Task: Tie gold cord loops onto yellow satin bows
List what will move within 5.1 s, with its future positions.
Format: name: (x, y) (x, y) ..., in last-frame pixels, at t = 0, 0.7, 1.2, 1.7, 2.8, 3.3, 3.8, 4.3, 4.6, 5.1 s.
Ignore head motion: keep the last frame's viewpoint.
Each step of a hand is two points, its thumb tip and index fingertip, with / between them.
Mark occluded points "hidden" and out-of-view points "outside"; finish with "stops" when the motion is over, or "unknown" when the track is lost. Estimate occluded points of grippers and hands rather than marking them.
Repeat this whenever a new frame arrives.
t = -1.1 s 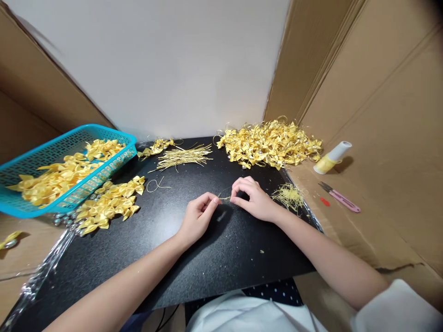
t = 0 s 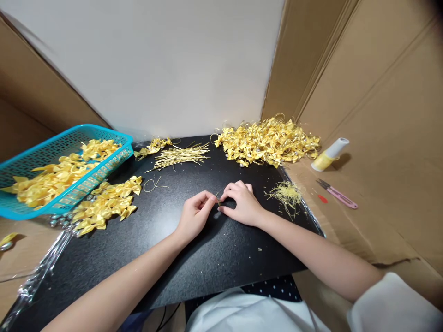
gold cord: (218, 198) (215, 199) (216, 196) (213, 200) (220, 201) (221, 207) (217, 203) (221, 207) (221, 205) (216, 201)
left hand: (216, 197)/(216, 206) (212, 195)/(213, 203) (205, 195)/(205, 205) (210, 198)/(209, 209) (223, 210)/(227, 200) (218, 208)/(205, 220) (215, 203)/(206, 218) (220, 206)/(204, 217) (220, 205)/(205, 216) (214, 199)/(203, 214)
right hand: (218, 209)/(221, 204) (219, 209)/(218, 198) (230, 193)/(232, 200) (215, 206)/(214, 208) (229, 204)/(230, 209) (228, 207)/(230, 212) (220, 211)/(221, 206) (225, 206)/(228, 209) (225, 203)/(227, 206) (221, 208)/(221, 204)

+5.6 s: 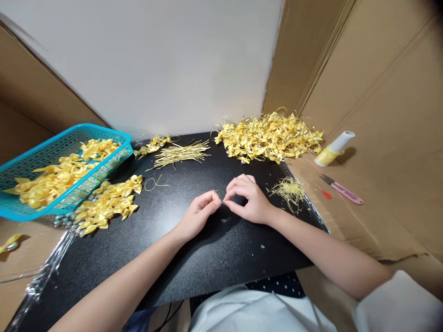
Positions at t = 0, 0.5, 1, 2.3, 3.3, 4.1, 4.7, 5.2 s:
gold cord: (222, 201) (226, 201) (227, 200) (215, 194) (245, 215) stops
left hand: (221, 199)/(213, 211) (226, 201)/(223, 210) (226, 201)/(222, 209) (228, 219)/(225, 228) (172, 185)/(171, 180) (131, 198)/(132, 192) (168, 184)/(162, 177) (129, 184)/(127, 186)
right hand: (225, 201)/(227, 204) (230, 199)/(231, 202) (231, 198)/(232, 199) (222, 201)/(223, 217) (255, 161)/(257, 166) (242, 178)/(243, 179) (238, 183)/(238, 185) (243, 179)/(243, 191)

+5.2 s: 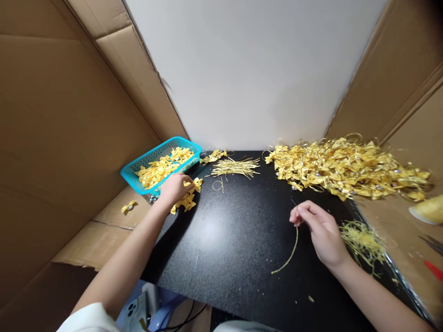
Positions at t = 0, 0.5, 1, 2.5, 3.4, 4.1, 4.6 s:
gold cord: (294, 249) (295, 252) (291, 258) stops
yellow satin bow: (187, 185) (269, 204) (273, 210) (272, 218) stops
left hand: (194, 183)/(192, 185) (269, 210)/(264, 207) (279, 220)/(266, 215) (272, 227)/(273, 211) (274, 233)/(276, 213) (272, 226)/(274, 210) (270, 227)/(273, 209)
right hand: (297, 207)/(295, 220) (288, 211)/(283, 218) (279, 213)/(274, 217) (281, 223)/(278, 232) (277, 222)/(273, 227) (279, 224)/(281, 236) (279, 226)/(282, 238)

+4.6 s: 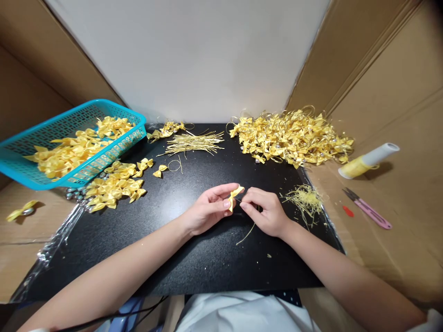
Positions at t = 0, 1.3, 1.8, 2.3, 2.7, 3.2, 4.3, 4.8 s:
yellow satin bow: (235, 196) (235, 198) (235, 198) (235, 199) (236, 202) stops
left hand: (233, 205)/(236, 187) (234, 205)/(238, 189) (233, 206)/(236, 189) (235, 208)/(238, 190) (235, 211)/(240, 194) (234, 209)/(237, 194) (241, 214)/(247, 199) (242, 214)/(247, 201)
right hand: (242, 202)/(244, 213) (242, 204)/(245, 215) (242, 204)/(247, 215) (242, 204)/(245, 216) (239, 205)/(239, 215) (238, 205)/(237, 215) (245, 191)/(244, 194) (243, 191)/(239, 185)

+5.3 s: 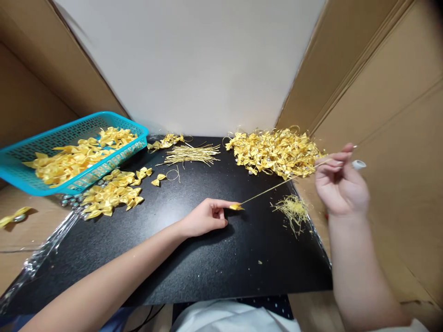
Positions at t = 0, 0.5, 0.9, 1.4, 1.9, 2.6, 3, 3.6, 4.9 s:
gold cord: (280, 184) (263, 193) (266, 191) (242, 215) (242, 215) (245, 215) (244, 217) (244, 215) (239, 226)
yellow satin bow: (235, 207) (231, 206) (225, 204) (221, 202) stops
left hand: (232, 223)/(239, 208) (233, 211)/(235, 203) (224, 209)/(232, 201) (201, 185)/(204, 182) (104, 146)/(102, 143) (86, 160)/(81, 150) (82, 210)/(83, 206) (108, 211)/(109, 213) (234, 208)/(232, 207)
right hand: (315, 156)/(307, 154) (299, 170)/(299, 166) (314, 179)/(318, 174) (257, 199)/(254, 198) (251, 194)/(248, 191) (248, 194)/(249, 194) (247, 196)/(248, 196) (243, 196)/(244, 197) (230, 210)/(233, 210)

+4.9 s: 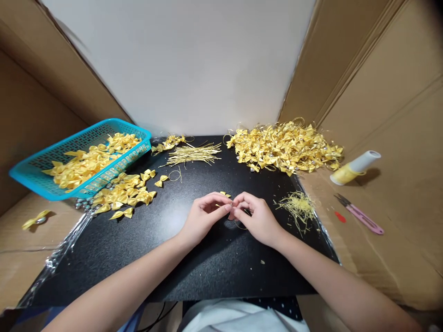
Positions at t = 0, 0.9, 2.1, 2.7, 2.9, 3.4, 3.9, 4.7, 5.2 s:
gold cord: (239, 225) (237, 222) (230, 208) (198, 186) (203, 201) (229, 226) (227, 228) (239, 213) (236, 213)
yellow satin bow: (225, 196) (225, 196) (225, 196) (229, 208) (231, 206) (229, 206) (230, 205) stops
left hand: (233, 207)/(232, 206) (235, 210)/(232, 212) (214, 187)/(215, 188) (163, 145)/(162, 154) (191, 156)/(188, 164) (245, 189)/(245, 186) (234, 192)/(239, 190) (231, 208)/(228, 208) (231, 206)/(228, 207)
right hand: (230, 209)/(233, 209) (226, 223)/(231, 211) (230, 223)/(228, 213) (230, 214)/(229, 211) (231, 214)/(229, 210) (241, 198)/(235, 205) (243, 196)/(239, 207) (237, 201)/(247, 216) (238, 208)/(241, 223)

